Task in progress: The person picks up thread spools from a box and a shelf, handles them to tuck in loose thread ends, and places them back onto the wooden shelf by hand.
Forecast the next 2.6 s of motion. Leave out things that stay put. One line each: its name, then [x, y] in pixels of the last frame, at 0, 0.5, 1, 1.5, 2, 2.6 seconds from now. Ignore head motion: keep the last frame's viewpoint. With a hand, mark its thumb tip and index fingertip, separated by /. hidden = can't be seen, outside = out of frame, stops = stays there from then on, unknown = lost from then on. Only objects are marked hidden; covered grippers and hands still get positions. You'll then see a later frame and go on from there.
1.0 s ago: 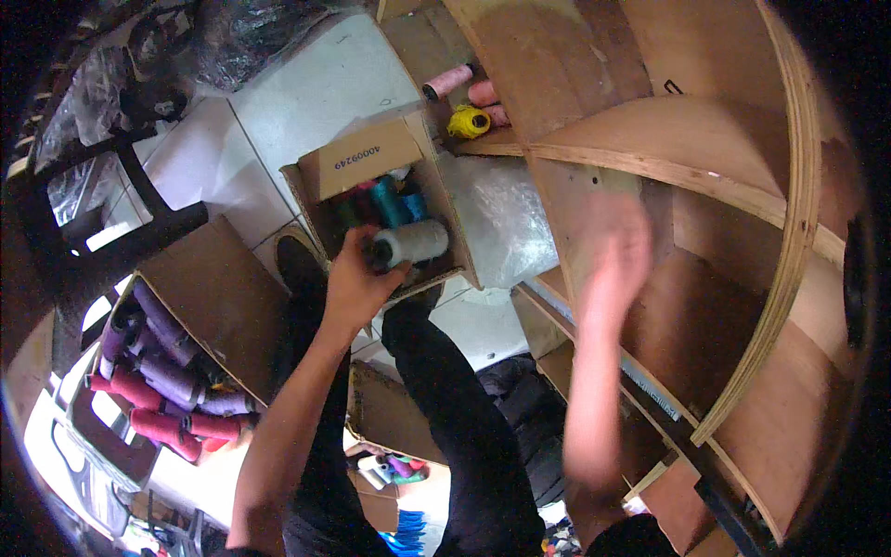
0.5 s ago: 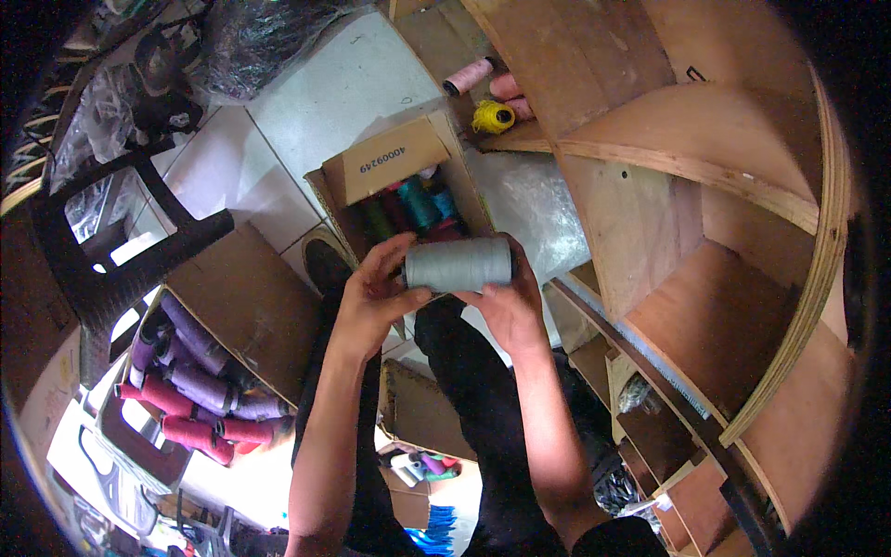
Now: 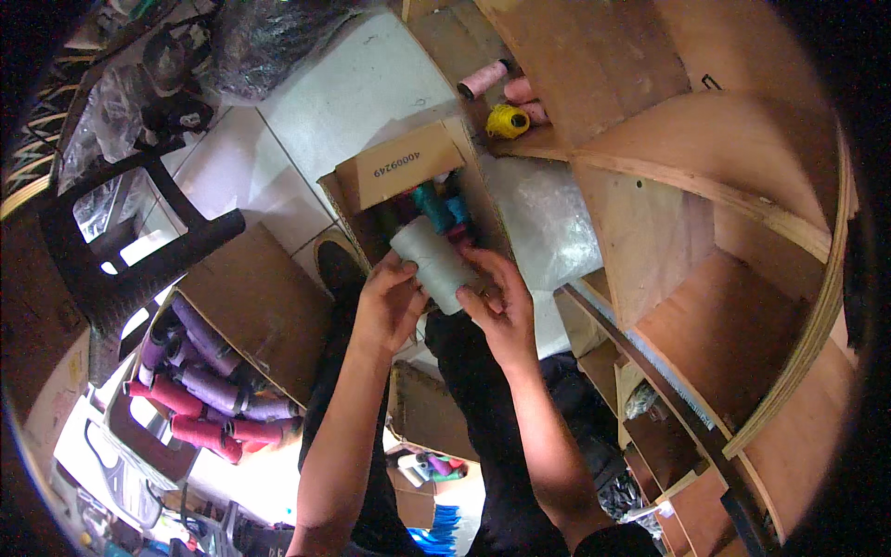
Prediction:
large grey thread spool: [436, 263] [454, 255] [452, 261] [443, 259] [455, 261] [420, 255]
left hand: [409, 265]/[424, 240] [442, 270]/[435, 229] [438, 274]/[437, 227] [421, 260]/[437, 219] [452, 271]/[434, 221] [395, 243]/[420, 216]
right hand: [455, 298]/[466, 262] [461, 274]/[476, 249] [489, 260]/[484, 252] [498, 256]/[510, 241] [482, 261]/[485, 252] [501, 253]/[496, 246]

